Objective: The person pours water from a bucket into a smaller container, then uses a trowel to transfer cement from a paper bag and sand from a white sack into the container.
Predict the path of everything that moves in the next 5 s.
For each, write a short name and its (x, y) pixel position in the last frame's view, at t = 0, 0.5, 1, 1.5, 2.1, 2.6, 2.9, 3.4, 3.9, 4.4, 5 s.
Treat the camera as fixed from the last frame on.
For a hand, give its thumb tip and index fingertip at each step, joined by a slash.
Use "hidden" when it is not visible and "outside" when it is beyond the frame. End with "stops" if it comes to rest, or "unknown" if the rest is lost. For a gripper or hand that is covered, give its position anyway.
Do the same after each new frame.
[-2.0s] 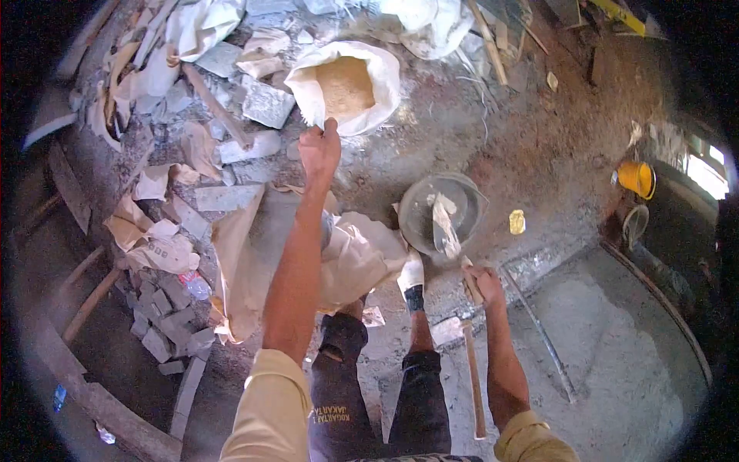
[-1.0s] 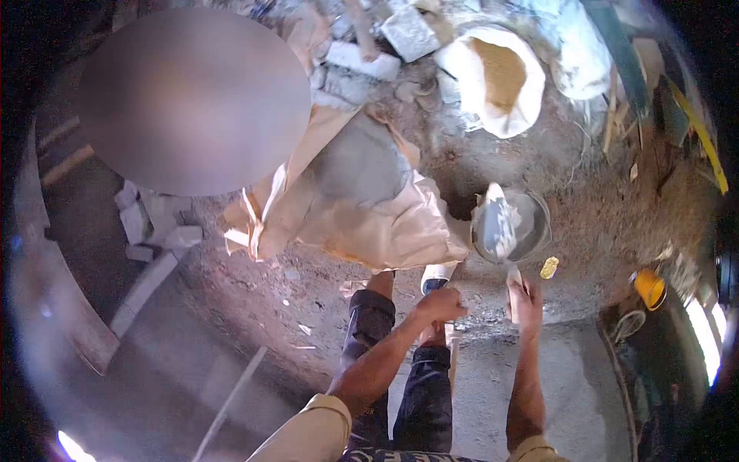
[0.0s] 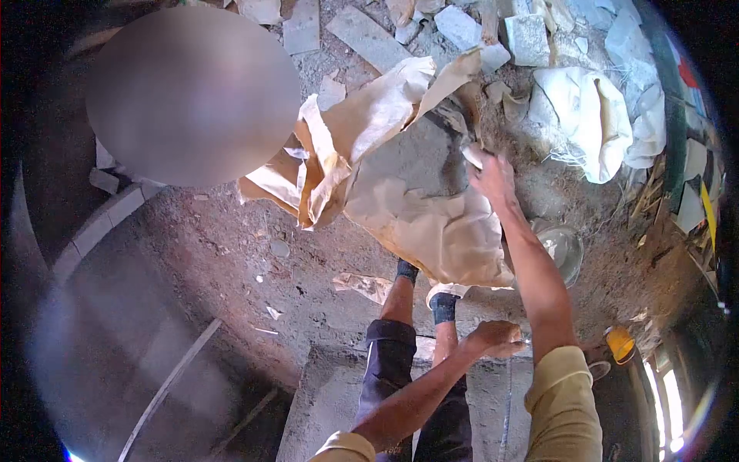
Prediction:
metal trowel with wooden handle: (464, 139) (441, 171) (430, 182) (477, 209) (550, 309) (556, 306) (568, 304) (561, 290) (523, 202) (467, 176) (451, 185)
left hand: (521, 347)/(511, 339) (522, 344)/(515, 334) (522, 333)/(513, 327) (516, 340)/(500, 331) (511, 339)/(497, 328) (513, 333)/(500, 323) (516, 329)/(503, 320) (519, 324)/(505, 314) (509, 335)/(500, 325) (508, 329)/(495, 323) (506, 336)/(493, 329)
right hand: (468, 167)/(468, 151) (446, 184)/(450, 169) (447, 201)/(450, 184) (501, 244)/(506, 223) (549, 339)/(547, 342) (560, 323)/(559, 333) (566, 328)/(568, 327) (555, 331)/(563, 311) (532, 256)/(538, 234) (469, 189)/(471, 177) (461, 198)/(463, 183)

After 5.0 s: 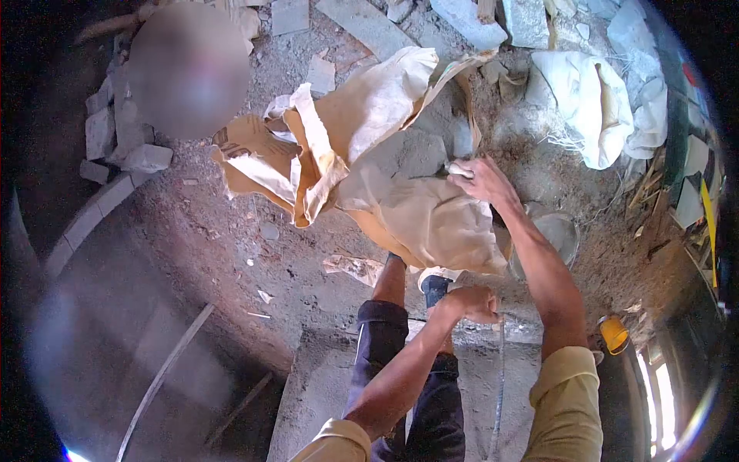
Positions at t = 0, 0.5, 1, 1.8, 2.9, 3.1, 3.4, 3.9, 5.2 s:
metal trowel with wooden handle: (443, 165) (439, 165) (435, 167) (549, 292) (569, 299) (586, 263) (622, 175) (608, 120) (599, 123)
left hand: (498, 323)/(485, 315) (501, 328)/(489, 318) (500, 326)/(488, 315) (498, 325)/(491, 315) (513, 307)/(506, 303) (518, 296)/(511, 291) (525, 285)/(513, 280) (517, 277)/(507, 275) (515, 286)/(505, 282)
right hand: (453, 179)/(456, 163) (440, 175)/(447, 164) (459, 190)/(460, 177) (553, 321)/(548, 324) (565, 326)/(556, 325) (575, 302)/(569, 300) (613, 211)/(612, 208) (594, 131)/(600, 134) (595, 148)/(589, 143)

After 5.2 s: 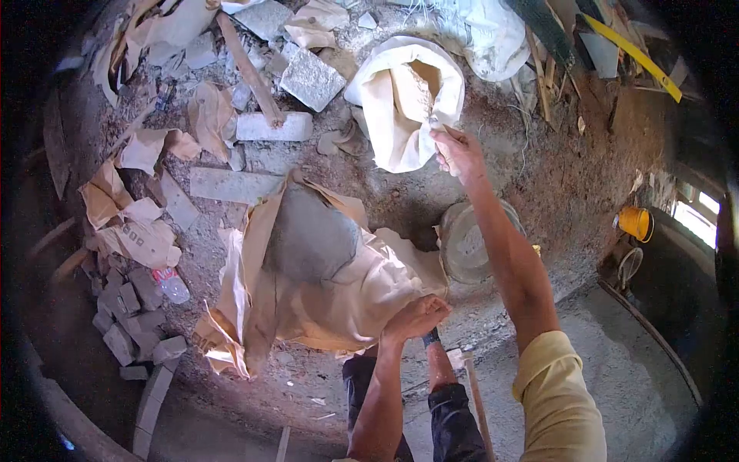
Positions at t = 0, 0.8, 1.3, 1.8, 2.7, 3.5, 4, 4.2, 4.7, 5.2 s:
metal trowel with wooden handle: (421, 107) (507, 235) (499, 273) (505, 274) (515, 264) (501, 192) (425, 87) (421, 91) (402, 96) (423, 94)
white sack of sand: (406, 102) (406, 102) (406, 102) (406, 102) (406, 102) (406, 102) (406, 102) (406, 102) (405, 86) (410, 90)
left hand: (449, 311)/(445, 310) (447, 306)/(443, 310) (443, 309)/(439, 313) (442, 311)/(440, 313) (435, 313)/(434, 312) (436, 307)/(431, 307) (418, 276)/(413, 280) (398, 176)/(374, 188) (364, 88)/(354, 97) (384, 76)/(366, 90)
right hand: (434, 135)/(430, 134) (522, 280)/(518, 281) (514, 301)/(515, 306) (517, 296)/(517, 292) (543, 301)/(532, 285) (511, 250)/(519, 227) (421, 106)/(432, 102) (413, 112)/(426, 104) (403, 109)/(404, 118) (438, 113)/(435, 122)

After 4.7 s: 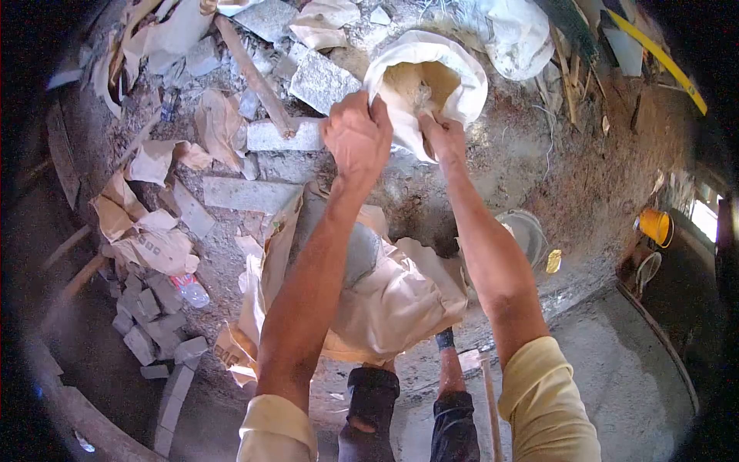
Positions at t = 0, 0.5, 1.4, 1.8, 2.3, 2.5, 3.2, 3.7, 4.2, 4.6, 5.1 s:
metal trowel with wooden handle: (423, 102) (446, 102) (539, 268) (510, 288) (515, 295) (517, 300) (457, 326) (357, 242) (349, 242) (329, 237) (333, 246)
brown paper cement bag: (352, 283) (352, 283) (352, 283) (352, 283) (352, 283) (352, 283) (352, 283) (352, 283) (306, 299) (300, 285) (296, 287)
left hand: (381, 101)/(370, 111) (403, 89)/(383, 104) (381, 439)/(363, 429) (406, 434)/(380, 427) (419, 428)/(394, 419) (416, 427)/(391, 419) (411, 426)/(389, 419) (350, 353)/(354, 354) (316, 366)/(313, 355) (306, 360)/(303, 347) (315, 363)/(324, 366)
right hand: (424, 116)/(424, 125) (463, 124)/(459, 132) (547, 309)/(539, 296) (520, 308)/(513, 310) (532, 308)/(520, 315) (541, 308)/(528, 315) (476, 352)/(476, 346) (366, 256)/(362, 239) (382, 269)/(378, 245) (361, 265)/(355, 244) (342, 256)/(344, 245)

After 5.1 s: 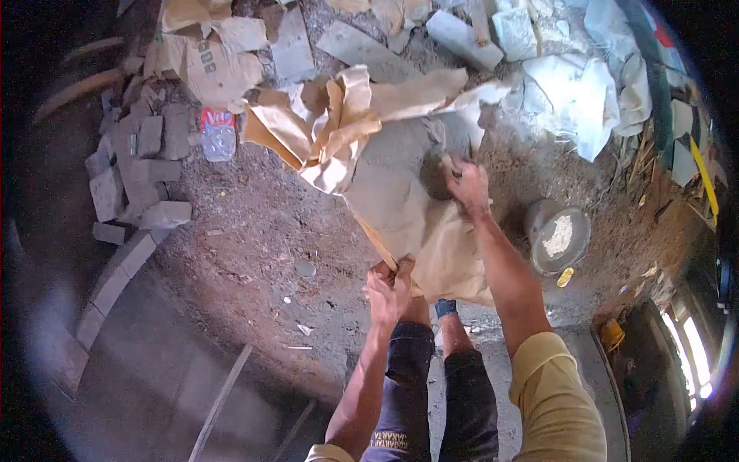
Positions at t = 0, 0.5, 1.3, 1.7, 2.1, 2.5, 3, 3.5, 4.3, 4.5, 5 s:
metal trowel with wooden handle: (443, 155) (417, 173) (394, 187) (419, 195) (507, 240) (577, 290) (574, 278) (594, 279) (424, 162) (413, 177) (411, 181)
brown paper cement bag: (387, 173) (371, 206) (366, 210) (380, 203) stops
left hand: (409, 260)/(408, 270) (426, 272)/(421, 277) (431, 293)/(429, 291) (437, 373)/(414, 353) (465, 383)/(450, 367) (476, 372)/(467, 356) (480, 370)/(472, 357) (477, 370)/(465, 358) (448, 368)/(435, 354) stops
right hand: (449, 168)/(454, 160) (425, 184)/(430, 173) (412, 203)/(419, 188) (447, 215)/(450, 207) (530, 275)/(528, 271) (578, 315)/(573, 320) (575, 293)/(575, 302) (590, 306)/(593, 303) (437, 184)/(433, 173) (422, 191)/(421, 179) (424, 196)/(423, 182)

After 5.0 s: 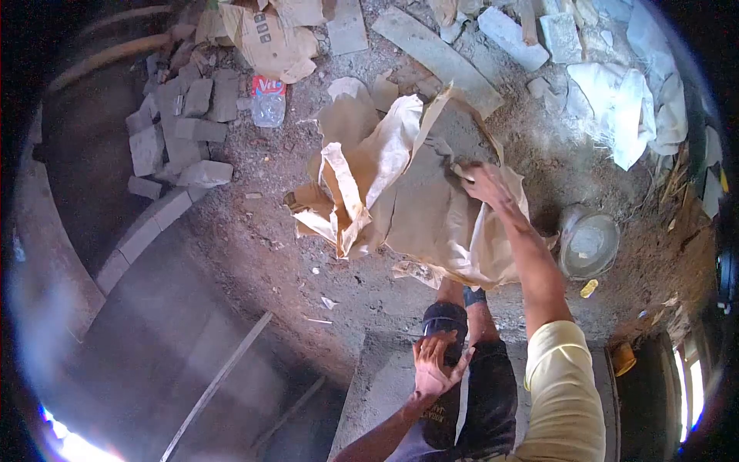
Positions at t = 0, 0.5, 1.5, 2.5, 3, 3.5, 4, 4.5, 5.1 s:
metal trowel with wooden handle: (454, 166) (478, 159) (441, 178) (603, 302) (611, 286) (615, 283) (618, 289) (607, 292) (618, 279)
left hand: (470, 350)/(455, 334) (468, 349)/(453, 334) (472, 347)/(454, 331) (496, 355)/(485, 336) stops
right hand: (465, 182)/(465, 168) (486, 177)/(483, 161) (468, 194)/(472, 179) (601, 322)/(599, 328) (607, 299)/(609, 301) (602, 309)/(610, 297) (606, 320)/(613, 305) (599, 330)/(604, 315) (606, 316)/(611, 306)

